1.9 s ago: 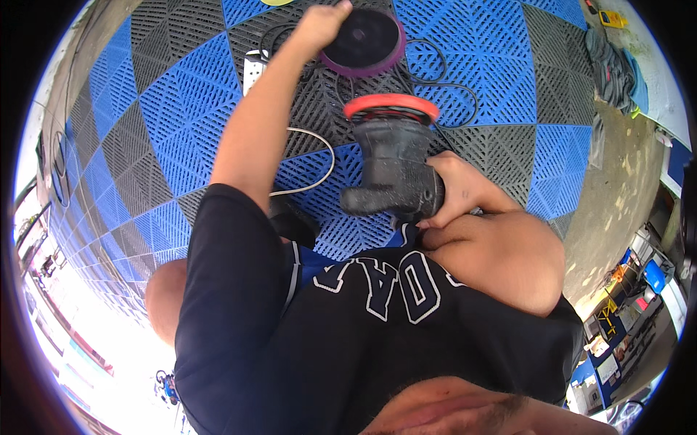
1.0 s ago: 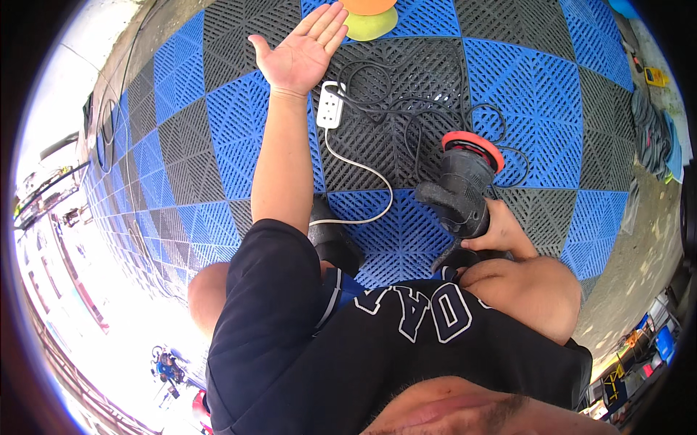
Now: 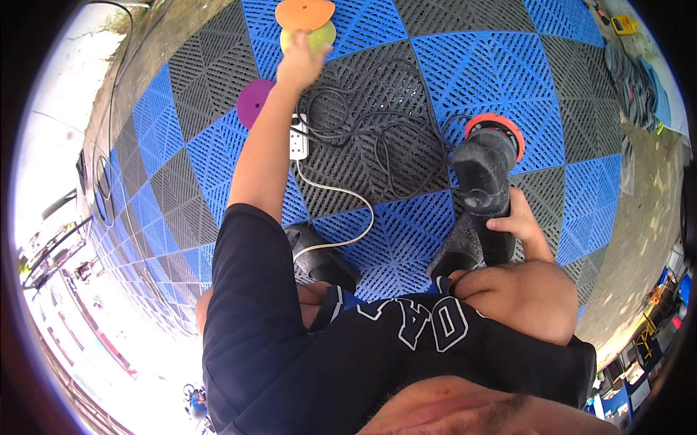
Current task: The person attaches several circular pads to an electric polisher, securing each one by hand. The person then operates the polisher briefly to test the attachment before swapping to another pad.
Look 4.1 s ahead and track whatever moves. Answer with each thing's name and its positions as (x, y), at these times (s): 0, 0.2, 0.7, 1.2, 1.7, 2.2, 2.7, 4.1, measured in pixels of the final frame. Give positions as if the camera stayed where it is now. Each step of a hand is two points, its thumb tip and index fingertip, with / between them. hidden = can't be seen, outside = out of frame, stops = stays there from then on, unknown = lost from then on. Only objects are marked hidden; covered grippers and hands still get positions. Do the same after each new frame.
black electric polisher with red backing plate: (486, 187) (494, 182) (493, 194) (498, 198) (514, 190) (524, 183) (524, 178) (517, 176)
yellow foam pad: (311, 38) (307, 40) (343, 46) (412, 18) (546, 96) (578, 109) (583, 112) (554, 91)
left hand: (316, 44)/(300, 30) (313, 62)/(298, 37) (306, 43)/(306, 42) (372, 29)/(382, 7) (483, 87)/(490, 51) (497, 83)/(500, 59) (497, 81)/(499, 60) (455, 52)/(507, 84)
right hand: (488, 225)/(482, 195) (496, 222)/(486, 190) (493, 230)/(487, 201) (499, 231)/(493, 201) (540, 240)/(506, 194) (543, 229)/(512, 188) (544, 224)/(511, 184) (546, 219)/(502, 165)

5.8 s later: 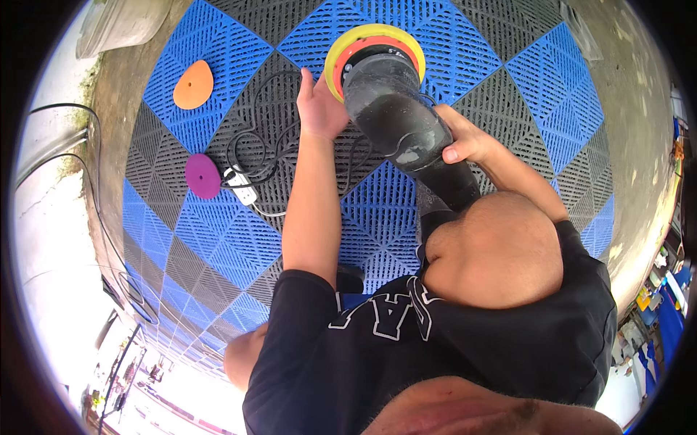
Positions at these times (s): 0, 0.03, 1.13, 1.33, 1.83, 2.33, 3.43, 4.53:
black electric polisher with red backing plate: (406, 133) (405, 132) (399, 101) (389, 104) (334, 78) (349, 81) (352, 77) (337, 82)
yellow foam pad: (371, 34) (369, 34) (389, 24) (377, 27) (307, 17) (321, 17) (328, 19) (302, 10)
left hand: (299, 69)/(345, 55) (299, 64)/(344, 51) (311, 88)/(346, 86) (346, 76)/(347, 78) (291, 56)/(283, 58) (306, 53)/(294, 56) (315, 46)/(297, 54) (269, 45)/(295, 37)
right hand: (443, 160)/(403, 138) (444, 161)/(402, 137) (410, 128)/(401, 109) (390, 125)/(396, 107) (411, 123)/(424, 81) (416, 117)/(429, 99) (420, 120)/(426, 96) (413, 131)/(422, 111)

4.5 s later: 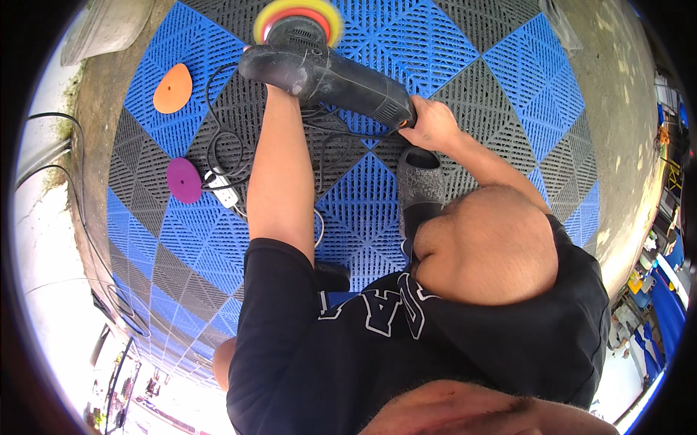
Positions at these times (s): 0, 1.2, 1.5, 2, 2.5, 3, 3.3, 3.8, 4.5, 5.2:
black electric polisher with red backing plate: (329, 78) (349, 69) (348, 68) (353, 74) (362, 81) (362, 84) (359, 84) (359, 80) (361, 92) (362, 84)
yellow foam pad: (298, 8) (325, 9) (325, 7) (320, 6) (334, 13) (332, 18) (330, 20) (332, 16) (326, 25) (328, 9)
left hand: (265, 42)/(291, 35) (274, 44)/(282, 40) (278, 41)/(281, 39) (265, 39)/(300, 30) (284, 21)/(293, 35) (288, 23)/(296, 36) (286, 26)/(293, 34) (289, 27)/(289, 31) (285, 23)/(288, 24) (266, 24)/(298, 23)
right hand: (402, 127)/(411, 108) (416, 111)/(426, 96) (416, 112)/(426, 95) (420, 122)/(427, 103) (432, 126)/(437, 106) (433, 125)/(438, 106) (434, 125)/(439, 106) (433, 123)/(438, 102) (429, 133)/(431, 106) (436, 120)/(440, 87)

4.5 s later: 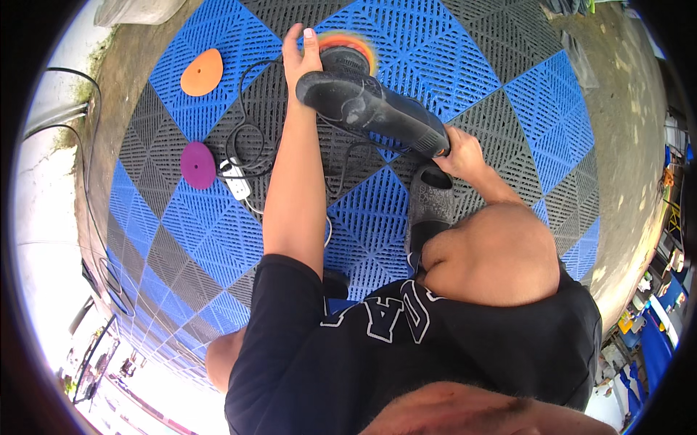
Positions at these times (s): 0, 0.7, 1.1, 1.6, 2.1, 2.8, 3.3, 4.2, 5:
black electric polisher with red backing plate: (372, 107) (376, 99) (374, 94) (372, 102) (365, 114) (397, 153) (375, 184) (439, 120) (442, 113)
yellow foam pad: (344, 36) (349, 20) (328, 9) (332, 15) (345, 29) (370, 60) (318, 72) (360, 148) (366, 144)
left hand: (306, 30)/(307, 31) (287, 28)/(318, 32) (280, 24)/(314, 20) (277, 26)/(305, 25) (289, 46)/(336, 38) (328, 71)/(356, 71) (281, 76)/(321, 67) (365, 173)/(353, 143) (373, 148)/(359, 140)
right hand: (436, 151)/(440, 125) (444, 139)/(451, 107) (445, 135)/(455, 102) (446, 137)/(451, 102) (418, 186)/(419, 119) (432, 193)/(390, 154) (436, 243)/(395, 201) (472, 155)/(417, 112) (477, 147)/(419, 109)

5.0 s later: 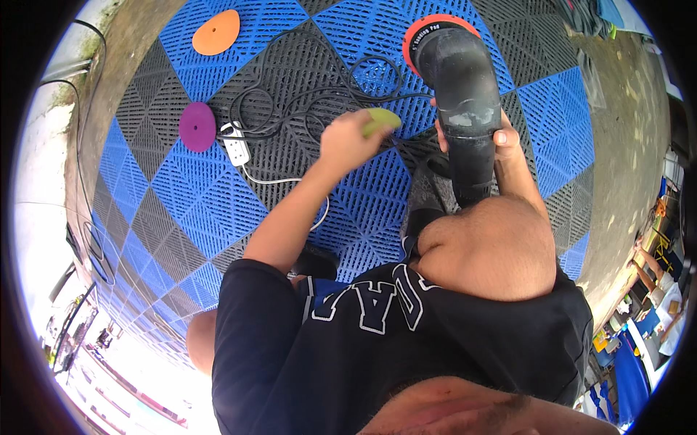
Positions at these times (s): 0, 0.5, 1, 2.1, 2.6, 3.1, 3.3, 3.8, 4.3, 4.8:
black electric polisher with red backing plate: (466, 100) (430, 109) (431, 118) (437, 106) (449, 98) (432, 117) (419, 110) (404, 122) (409, 141) (434, 127)
yellow foam pad: (377, 123) (358, 18) (394, 3) (393, 4) (389, 1) (417, 13) (427, 35) (407, 42) (350, 41) (342, 74)
left hand: (384, 128)/(369, 119) (320, 22)/(357, 19) (333, 16)/(375, 16) (334, 19)/(380, 17) (291, 31)/(366, 17) (319, 14)/(394, 18) (345, 36)/(402, 33) (337, 45)/(383, 42) (315, 44)/(342, 33) (320, 65)/(322, 62)
right hand: (499, 136)/(441, 93) (497, 154)/(415, 93) (485, 157)/(416, 119) (495, 139)/(419, 102) (513, 141)/(422, 97) (489, 145)/(412, 110) (469, 139)/(410, 110) (458, 155)/(397, 117) (463, 181)/(409, 147) (479, 163)/(427, 136)

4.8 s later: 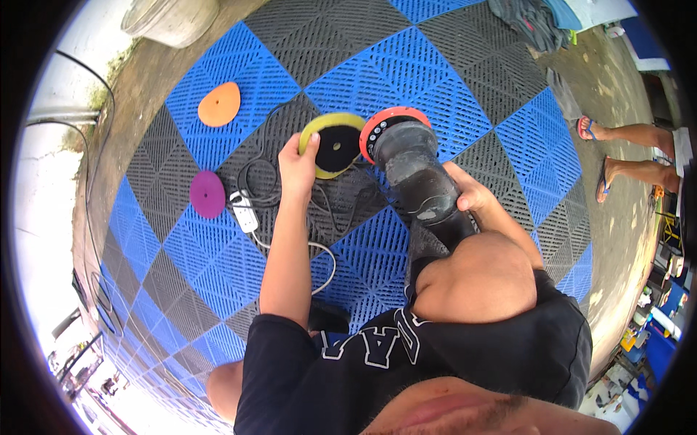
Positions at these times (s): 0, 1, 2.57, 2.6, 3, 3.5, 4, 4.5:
black electric polisher with red backing plate: (419, 183) (410, 181) (414, 182) (415, 182) (417, 176) (429, 169) (424, 177) (412, 201)
yellow foam pad: (335, 145) (338, 148) (381, 95) (381, 95) (382, 92) (374, 90) (357, 103) (352, 121)
left hand: (315, 138)/(317, 134) (343, 179)/(348, 157) (341, 114)/(366, 110) (341, 114)/(366, 110) (341, 111)/(366, 107) (336, 116)/(364, 109) (318, 126)/(348, 110) (338, 122)/(382, 101)
right hand: (461, 207)/(415, 191) (442, 204)/(408, 190) (458, 207)/(407, 190) (457, 207)/(407, 190) (460, 196)/(409, 183) (479, 183)/(403, 151) (479, 195)/(407, 177) (472, 219)/(409, 207)

